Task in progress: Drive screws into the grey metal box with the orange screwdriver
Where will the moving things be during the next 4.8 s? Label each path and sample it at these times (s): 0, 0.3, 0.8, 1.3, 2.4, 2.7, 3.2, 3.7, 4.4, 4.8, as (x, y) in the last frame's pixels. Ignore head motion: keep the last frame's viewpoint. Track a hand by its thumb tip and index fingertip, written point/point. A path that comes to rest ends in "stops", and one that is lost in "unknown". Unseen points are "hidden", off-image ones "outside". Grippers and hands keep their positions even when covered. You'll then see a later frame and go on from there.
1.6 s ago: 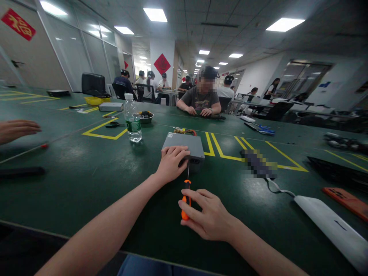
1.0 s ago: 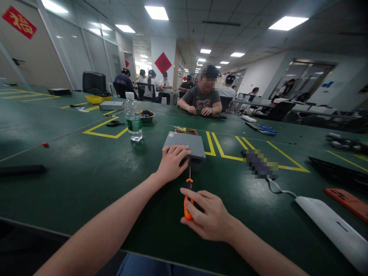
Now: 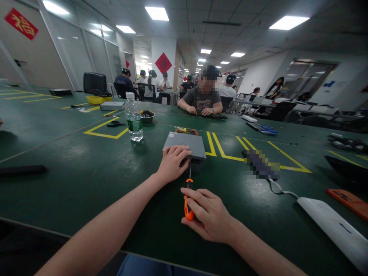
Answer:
orange and black screwdriver: (190, 191) (189, 191) (191, 190) (189, 191) (199, 191) (203, 192) (214, 191) (223, 189) (220, 192) (211, 190)
right hand: (185, 221)/(185, 206) (186, 221)/(181, 201) (191, 222)/(185, 199) (188, 223)/(180, 204) (192, 202)/(193, 200) (198, 201)/(199, 203) (211, 199)/(210, 202) (221, 196)/(219, 199) (218, 198)/(216, 200) (214, 210)/(207, 196)

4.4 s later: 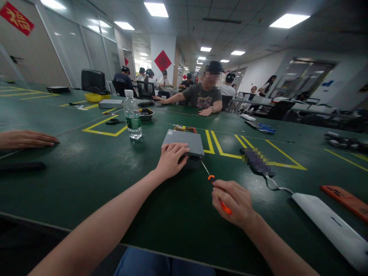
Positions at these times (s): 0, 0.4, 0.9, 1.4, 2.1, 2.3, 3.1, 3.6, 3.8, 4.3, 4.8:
orange and black screwdriver: (217, 187) (208, 185) (204, 186) (203, 186) (200, 188) (201, 186) (200, 186) (204, 186) (200, 185) (201, 184) (198, 188)
right hand: (214, 193)/(212, 195) (210, 204)/(204, 192) (202, 211)/(198, 195) (201, 213)/(197, 193) (197, 216)/(193, 196) (198, 213)/(195, 196) (198, 212)/(199, 198) (201, 211)/(200, 194) (199, 210)/(194, 195) (201, 210)/(195, 194) (198, 212)/(199, 200)

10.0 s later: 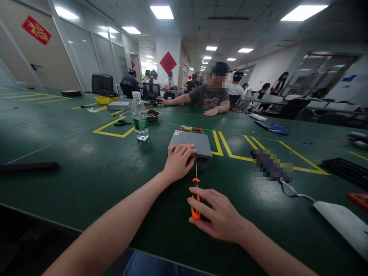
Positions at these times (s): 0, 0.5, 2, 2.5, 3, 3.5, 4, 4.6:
orange and black screwdriver: (196, 190) (198, 189) (199, 190) (210, 194) (215, 191) (213, 191) (217, 189) (209, 192)
right hand: (193, 219)/(189, 203) (196, 219)/(190, 200) (195, 222)/(193, 199) (208, 221)/(205, 205) (214, 215)/(210, 200) (211, 215)/(208, 202) (217, 218)/(215, 198) (205, 221)/(204, 205)

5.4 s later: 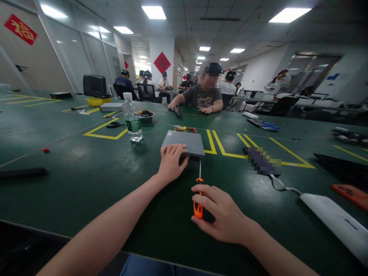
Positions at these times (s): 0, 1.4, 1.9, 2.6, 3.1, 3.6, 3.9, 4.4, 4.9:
orange and black screwdriver: (199, 190) (215, 189) (211, 191) (205, 191) (205, 189) (211, 192) stops
right hand: (196, 217)/(191, 201) (218, 198)/(208, 190) (214, 193)/(209, 188) (207, 199)/(203, 187) (208, 200)/(204, 190) (211, 197)/(210, 190) (209, 196)/(208, 185) (211, 197)/(210, 188) (210, 198)/(210, 188)

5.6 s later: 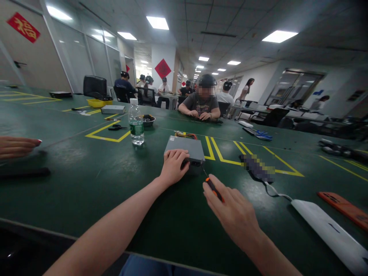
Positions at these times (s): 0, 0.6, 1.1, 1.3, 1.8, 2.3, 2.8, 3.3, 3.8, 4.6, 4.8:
orange and black screwdriver: (213, 187) (208, 194) (205, 194) (204, 194) (197, 193) (196, 192) (193, 192) (193, 192) (191, 194) stops
right hand: (208, 197)/(204, 189) (207, 220)/(204, 205) (209, 222)/(201, 206) (203, 220)/(203, 206) (199, 220)/(193, 204) (198, 219)/(191, 203) (189, 220)/(189, 207) (192, 218)/(188, 204) (185, 220)/(185, 204) stops

